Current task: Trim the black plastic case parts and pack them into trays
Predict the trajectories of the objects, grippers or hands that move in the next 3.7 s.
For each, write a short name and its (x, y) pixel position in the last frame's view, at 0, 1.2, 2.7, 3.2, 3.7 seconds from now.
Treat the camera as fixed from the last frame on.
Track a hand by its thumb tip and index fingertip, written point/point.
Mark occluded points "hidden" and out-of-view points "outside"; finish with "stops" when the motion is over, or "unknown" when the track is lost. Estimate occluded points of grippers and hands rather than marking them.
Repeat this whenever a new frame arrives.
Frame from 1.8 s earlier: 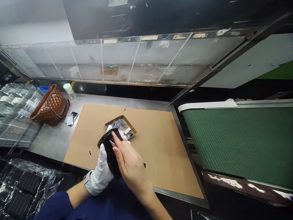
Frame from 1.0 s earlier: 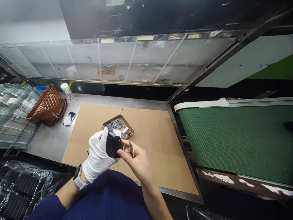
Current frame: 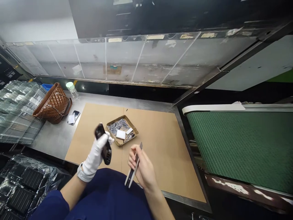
utility knife: (135, 166) (118, 155) (122, 164) (126, 163) (141, 163)
black ribbed plastic case part: (103, 144) (108, 141) (104, 145) (107, 147) (122, 157)
left hand: (106, 135)/(105, 129) (105, 130)/(112, 132) (98, 135)/(102, 137) unknown
right hand: (134, 148)/(129, 152) (133, 131)/(125, 144) (112, 150)/(110, 153) (121, 145)/(114, 148) (133, 150)/(131, 155)

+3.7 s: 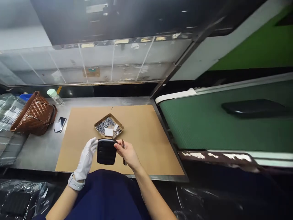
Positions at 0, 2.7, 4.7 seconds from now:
utility knife: (124, 153) outside (114, 156)
black ribbed plastic case part: (255, 108) hidden (84, 140)
left hand: (93, 139)/(96, 139) (289, 114)/(270, 105) (87, 136)/(91, 134)
right hand: (115, 143)/(116, 148) outside (104, 148)/(101, 148)

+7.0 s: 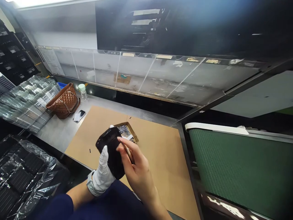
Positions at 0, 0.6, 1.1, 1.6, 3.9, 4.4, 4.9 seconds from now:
utility knife: (129, 153) (121, 151) (130, 149) (136, 155) (134, 156) (145, 153) (125, 155)
black ribbed plastic case part: (112, 152) (111, 152) (113, 152) (117, 148) hidden (114, 140) (114, 143)
left hand: (107, 147)/(119, 143) (107, 147)/(116, 144) (103, 145)/(114, 137) (123, 158)/(110, 132) unknown
right hand: (121, 149)/(115, 137) (115, 149)/(110, 132) (124, 144)/(117, 138) (121, 154)/(117, 147) (131, 147)/(128, 160) (145, 142)/(139, 157) (116, 147)/(116, 137)

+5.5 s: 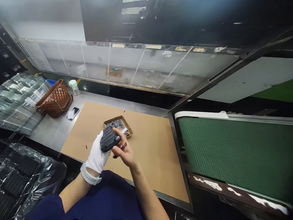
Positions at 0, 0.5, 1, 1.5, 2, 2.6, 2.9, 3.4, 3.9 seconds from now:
utility knife: (120, 150) (125, 149) (143, 182) (131, 185) (124, 187) (115, 183) (112, 182) (121, 178) (125, 181)
black ribbed plastic case part: (109, 139) (113, 147) (113, 176) (105, 170) (107, 182) (105, 181) (108, 179) (109, 182) (110, 185)
left hand: (108, 130)/(113, 131) (99, 130)/(100, 125) (117, 182)/(119, 182) (108, 172)/(111, 173) (108, 187)/(118, 180) (111, 184)/(116, 183) (114, 186)/(116, 181) stops
right hand: (112, 146)/(111, 130) (114, 152)/(110, 142) (149, 178)/(142, 189) (128, 179)/(119, 175) (119, 180)/(115, 167) (113, 185)/(109, 170) (113, 187)/(108, 170) (120, 181)/(116, 166) (122, 183)/(118, 168)

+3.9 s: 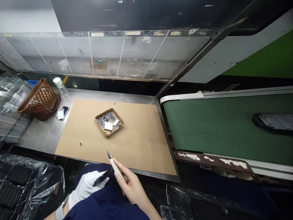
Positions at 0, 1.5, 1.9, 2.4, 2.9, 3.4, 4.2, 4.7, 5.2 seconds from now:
utility knife: (117, 169) (123, 168) (123, 164) (122, 150) (118, 142) (110, 147) (119, 154) (120, 151) (110, 148)
black ribbed plastic case part: (103, 176) (105, 168) (106, 162) (104, 151) (102, 148) (99, 147) (103, 152) (103, 144) (84, 145)
left hand: (106, 178)/(110, 171) (106, 170)/(114, 169) (105, 163)/(113, 161) (104, 154)/(111, 149) (101, 150)/(108, 144) (100, 148)/(106, 146) (105, 152)/(109, 154) (100, 149)/(102, 141) (75, 135)/(88, 129)
right hand: (114, 172)/(111, 159) (109, 162)/(112, 161) (111, 158)/(113, 154) (116, 142)/(112, 141) (117, 142)/(111, 135) (109, 151)/(103, 143) (107, 144)/(111, 146) (110, 144)/(115, 148) (104, 148)/(104, 148)

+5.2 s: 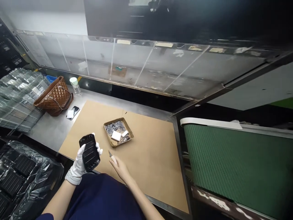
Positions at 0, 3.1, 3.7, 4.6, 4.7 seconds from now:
utility knife: (114, 159) (116, 175) stops
black ribbed plastic case part: (90, 153) (67, 142) stops
black ribbed plastic case part: hidden hidden (175, 198) (99, 153) (98, 151)
left hand: (83, 142)/(96, 136) (114, 150)/(111, 141) (122, 147)/(137, 153) (93, 143)/(100, 141) (89, 142)/(96, 141)
right hand: (109, 160)/(108, 159) (218, 151)/(207, 149) (138, 187)/(136, 153) (102, 158)/(101, 158) (102, 160)/(101, 160)

